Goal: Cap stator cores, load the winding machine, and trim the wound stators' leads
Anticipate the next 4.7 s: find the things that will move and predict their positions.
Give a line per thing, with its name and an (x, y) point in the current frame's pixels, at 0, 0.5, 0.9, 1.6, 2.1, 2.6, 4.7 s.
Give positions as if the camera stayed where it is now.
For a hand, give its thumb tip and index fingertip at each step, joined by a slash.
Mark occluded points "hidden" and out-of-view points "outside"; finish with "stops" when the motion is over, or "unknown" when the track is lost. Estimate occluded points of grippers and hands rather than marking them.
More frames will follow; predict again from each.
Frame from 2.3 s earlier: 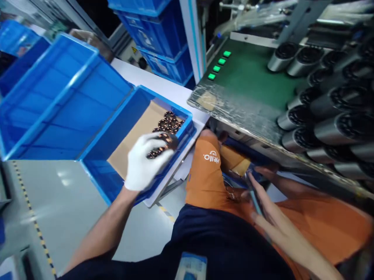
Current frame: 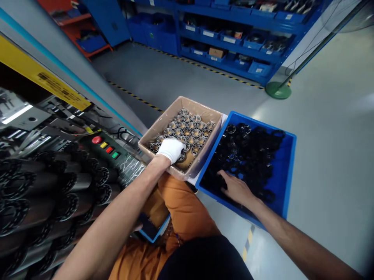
pair of steel stator cores: (181, 153) (143, 219) outside outside outside outside outside
bunch of black plastic end caps: hidden (235, 172) (182, 242) outside outside outside outside
left hand: (187, 148)/(182, 149) (126, 210)/(152, 201) outside/(121, 260) outside outside outside outside/(96, 268)
right hand: (219, 186)/(217, 177) (233, 175)/(226, 167) (178, 235)/(176, 227) outside outside outside outside

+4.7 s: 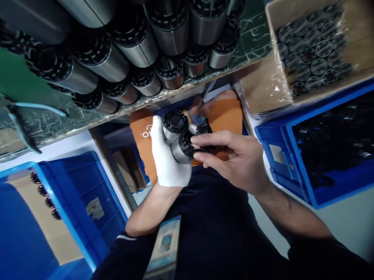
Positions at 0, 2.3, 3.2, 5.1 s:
pair of steel stator cores: (179, 136) (177, 139) (188, 154) hidden
bunch of black plastic end caps: (202, 138) (206, 127) (202, 137) hidden
left hand: (158, 109)/(183, 119) (156, 120)/(179, 121) (172, 132)/(193, 139) unknown
right hand: (196, 160)/(192, 140) (185, 166)/(182, 144) (204, 153)/(196, 132) (298, 128)/(302, 125)

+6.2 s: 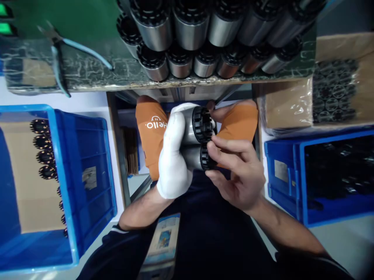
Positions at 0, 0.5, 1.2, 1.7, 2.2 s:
blue-handled wire cutters: (61, 51) (61, 51) (48, 59) (168, 135) (194, 124)
pair of steel stator cores: (195, 139) (128, 179) outside (79, 9) outside
left hand: (176, 108)/(197, 113) (117, 172)/(162, 133) outside (106, 37)/(93, 3) (92, 12)/outside

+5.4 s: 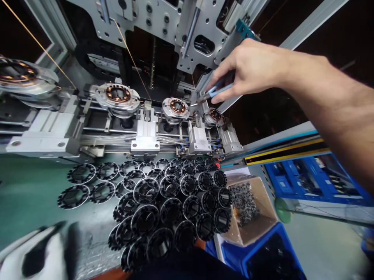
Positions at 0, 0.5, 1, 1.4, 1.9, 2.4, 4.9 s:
blue-handled wire cutters: (213, 93) (189, 95) (185, 91) (123, 73) (122, 75) (1, 32) (227, 208)
right hand: (212, 101)/(210, 88) (188, 106)/(185, 95) (179, 103)/(184, 91) (125, 87)/(121, 74) (121, 90)/(128, 67) outside/(19, 24) (229, 212)/(213, 192)

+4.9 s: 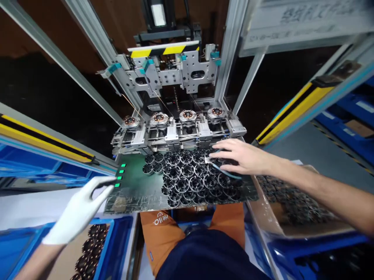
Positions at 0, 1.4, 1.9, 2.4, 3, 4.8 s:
copper-wound stator: (131, 121) (129, 120) (110, 186) (128, 172) hidden hidden
copper-wound stator: (159, 117) (159, 116) (127, 169) (138, 165) stops
copper-wound stator: (188, 115) (188, 115) (188, 115) (188, 115) (190, 114) (127, 189)
copper-wound stator: (217, 113) (217, 113) (217, 113) (217, 112) (217, 111) (127, 181)
left hand: (113, 185)/(114, 179) (141, 124)/(127, 112) (115, 193)/(104, 193) (130, 177)/(129, 171) (190, 118)/(190, 112) (128, 195)/(125, 189)
right hand: (220, 166)/(209, 155) (155, 126)/(162, 124) (125, 180)/(128, 175) (171, 147)/(168, 143) (222, 117)/(226, 114) (104, 195)/(109, 188)

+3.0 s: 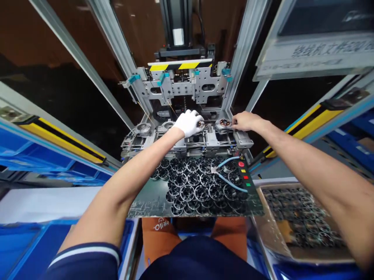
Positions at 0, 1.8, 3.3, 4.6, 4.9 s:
copper-wound stator: (199, 124) (133, 192) (128, 187) hidden hidden
copper-wound stator: (224, 123) (135, 185) (139, 182) hidden hidden
steel stator core with black caps: hidden hidden (141, 133) (130, 186) (123, 216)
steel stator core with black caps: hidden hidden (181, 131) (159, 188) (162, 215)
left hand: (199, 128)/(199, 122) (133, 199)/(131, 193) (151, 139)/(144, 129) (138, 206)/(131, 167) (134, 248)/(123, 190)
right hand: (230, 129)/(234, 126) (114, 197)/(119, 191) (176, 140)/(179, 128) (154, 208)/(164, 171) (158, 242)/(164, 189)

